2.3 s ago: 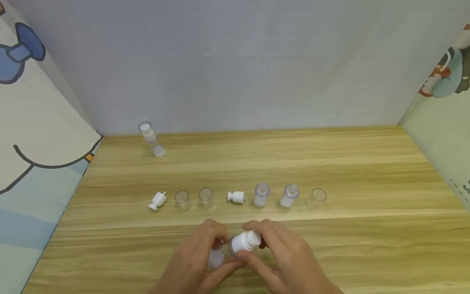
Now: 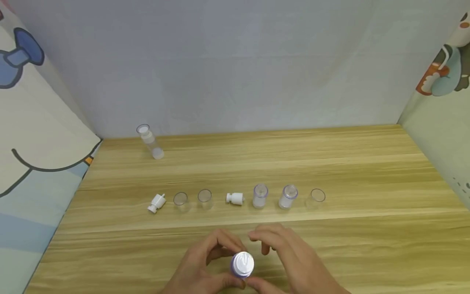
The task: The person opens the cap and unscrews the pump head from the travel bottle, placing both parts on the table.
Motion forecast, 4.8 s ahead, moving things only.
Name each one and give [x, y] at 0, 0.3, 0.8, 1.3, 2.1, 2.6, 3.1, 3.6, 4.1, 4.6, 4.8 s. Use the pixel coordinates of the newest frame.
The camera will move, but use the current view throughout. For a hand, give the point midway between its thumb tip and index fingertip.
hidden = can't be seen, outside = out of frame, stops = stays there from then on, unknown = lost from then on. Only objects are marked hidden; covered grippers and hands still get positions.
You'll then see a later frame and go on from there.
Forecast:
clear travel bottle body: [234, 266] [240, 267] [238, 264] [239, 269] [242, 262] [240, 262] [244, 265] [237, 263] [237, 263] stops
white pump head: [243, 264] [247, 260] [248, 265] [250, 268] [247, 253] [243, 253] [248, 254] [243, 257] [246, 252] [265, 237] [276, 230]
right hand: [243, 249] [240, 256] [237, 258] [239, 262] [242, 254] [240, 250] [233, 256] [229, 254] [237, 250] [255, 231] [265, 225]

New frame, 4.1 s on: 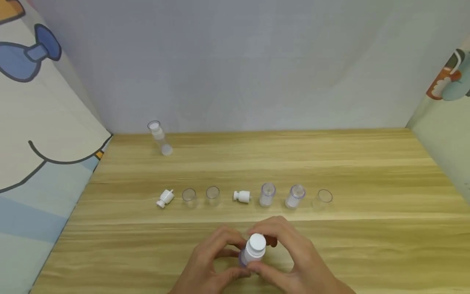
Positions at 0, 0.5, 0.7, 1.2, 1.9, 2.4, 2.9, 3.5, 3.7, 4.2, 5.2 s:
clear travel bottle body: [245, 259] [247, 260] [248, 259] [245, 258] [244, 256] [243, 254] [242, 253] [241, 253] [242, 253] [242, 252] [238, 248]
white pump head: [255, 247] [274, 234] [285, 228] [308, 218] [331, 213] [344, 211] [344, 209] [335, 206] stops
right hand: [245, 245] [264, 227] [274, 223] [297, 214] [317, 207] [330, 204] [328, 204] [321, 202] [321, 202] [319, 200] [328, 200]

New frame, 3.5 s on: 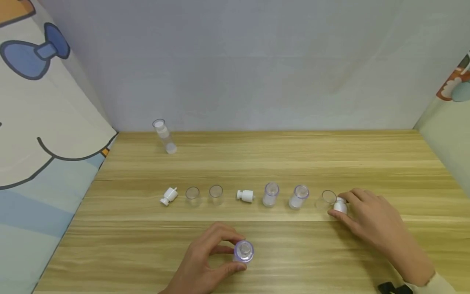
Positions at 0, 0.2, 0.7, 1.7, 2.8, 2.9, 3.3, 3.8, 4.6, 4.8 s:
clear travel bottle body: [244, 252] [244, 252] [244, 251] [240, 247] [233, 226] [232, 226] stops
left hand: [243, 250] [243, 249] [243, 249] [241, 242] [232, 220] [232, 219] [230, 218] [227, 219] [205, 203] [197, 192]
right hand: [325, 202] [325, 203] [323, 201] [332, 201] [327, 218] [326, 219] [312, 211] [293, 200] [263, 175] [253, 166]

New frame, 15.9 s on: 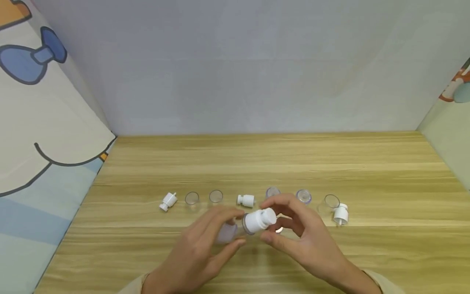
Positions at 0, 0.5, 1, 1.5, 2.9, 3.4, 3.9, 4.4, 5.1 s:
clear travel bottle body: [234, 230] [235, 229] [239, 236] [239, 246] stops
white pump head: [259, 220] [260, 218] [263, 228] [265, 243] [260, 246] [262, 246] [256, 247] [256, 252] [256, 251]
left hand: [241, 223] [246, 222] [245, 236] [245, 247] [251, 244] stops
right hand: [257, 217] [252, 216] [253, 228] [254, 245] [246, 242] [243, 273] [245, 239] [243, 246] [246, 247]

